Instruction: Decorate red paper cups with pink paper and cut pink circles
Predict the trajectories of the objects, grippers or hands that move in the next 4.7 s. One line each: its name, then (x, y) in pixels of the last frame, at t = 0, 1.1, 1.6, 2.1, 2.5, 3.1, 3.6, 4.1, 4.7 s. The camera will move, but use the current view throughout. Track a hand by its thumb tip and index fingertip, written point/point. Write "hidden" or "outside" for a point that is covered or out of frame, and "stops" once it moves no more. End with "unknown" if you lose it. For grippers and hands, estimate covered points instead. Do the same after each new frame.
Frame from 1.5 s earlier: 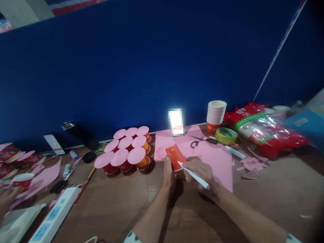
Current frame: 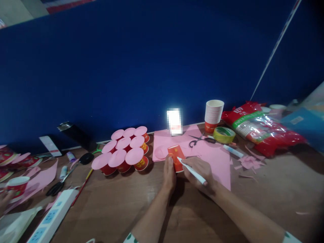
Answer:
white marker pen: (192, 171) (192, 172) (194, 161) (192, 166) (196, 157) (195, 158) (193, 162) stops
right hand: (186, 166)/(182, 164) (186, 166)/(182, 165) (189, 158)/(185, 150) (183, 164)/(182, 154) (190, 155)/(188, 149) (191, 155)/(187, 150) (186, 159)/(184, 153) stops

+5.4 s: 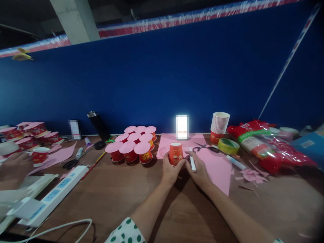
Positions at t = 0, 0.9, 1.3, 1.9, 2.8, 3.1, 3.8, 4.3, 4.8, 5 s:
red paper cup: (176, 153) (177, 154) (184, 158) (167, 165) stops
white marker pen: (192, 162) (195, 161) (198, 159) (200, 155) (200, 154) (209, 150) (186, 161) (194, 156) (182, 150) (174, 146)
left hand: (183, 160)/(171, 152) (183, 161)/(173, 152) (189, 168)/(182, 157) (170, 169)/(158, 153) (200, 187)/(206, 184) (200, 189)/(203, 189) (197, 188)/(203, 187) (198, 189)/(201, 189) (199, 191)/(197, 190) (199, 191)/(201, 190)
right hand: (187, 160)/(185, 153) (190, 157)/(189, 151) (194, 156)/(193, 150) (199, 158)/(200, 144) (203, 154)/(198, 143) (209, 149)/(205, 142) (184, 162)/(186, 161) (192, 157)/(193, 162) (180, 153)/(180, 155) (173, 149)/(174, 151)

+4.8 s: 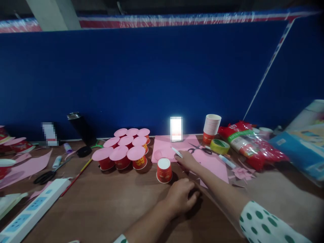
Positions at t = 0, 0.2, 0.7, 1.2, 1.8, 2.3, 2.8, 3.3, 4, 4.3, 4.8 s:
white marker pen: (177, 153) (169, 148) (173, 147) (194, 163) (192, 165) (193, 165) (194, 165) (195, 171) stops
right hand: (176, 156)/(176, 158) (169, 152)/(169, 153) (173, 148)/(173, 152) (191, 160)/(192, 161) (190, 167)/(191, 164) (192, 166)/(193, 165) (191, 166)/(193, 167) (192, 164)/(193, 165) (192, 164)/(192, 162) stops

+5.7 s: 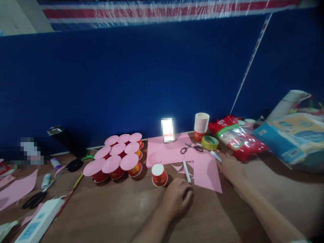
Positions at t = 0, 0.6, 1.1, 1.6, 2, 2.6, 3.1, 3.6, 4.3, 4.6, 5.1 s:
white and blue glue tube: (216, 157) (191, 158) (184, 163) (185, 161) (181, 168) (172, 177) stops
left hand: (190, 192)/(194, 192) (190, 193)/(193, 189) (191, 193)/(193, 190) (191, 192)/(193, 190) (180, 180)/(176, 172) (171, 176)/(173, 173) (176, 178)/(174, 174) (175, 177)/(175, 175) (175, 177)/(175, 179) stops
right hand: (218, 159)/(219, 154) (193, 159)/(189, 158) (185, 161)/(182, 163) (186, 161)/(182, 161) (183, 172)/(180, 170) (180, 188)/(177, 176) (178, 186)/(178, 181) (177, 186)/(176, 182) (177, 183)/(174, 185) stops

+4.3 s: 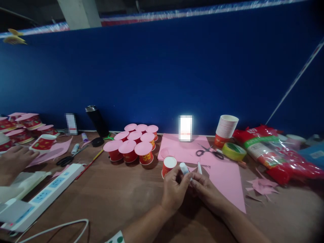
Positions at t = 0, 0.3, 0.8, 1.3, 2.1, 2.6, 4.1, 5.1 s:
red paper cup: (169, 166) (169, 166) (169, 166) (169, 166) (169, 166) (172, 167) (189, 174) (188, 174)
white and blue glue tube: (185, 171) (185, 170) (185, 171) (185, 171) (192, 171) (204, 163) (214, 166) (210, 171)
left hand: (189, 173)/(188, 176) (189, 173)/(188, 176) (189, 173)/(188, 176) (190, 173)/(188, 176) (191, 179)/(183, 164) (180, 165)/(162, 150) (193, 180)/(188, 162) (194, 179)/(187, 163)
right hand: (190, 180)/(186, 182) (191, 180)/(186, 184) (190, 179)/(186, 184) (190, 179)/(186, 184) (195, 175)/(191, 176) (207, 164)/(205, 163) (216, 162)/(213, 169) (206, 173)/(208, 170)

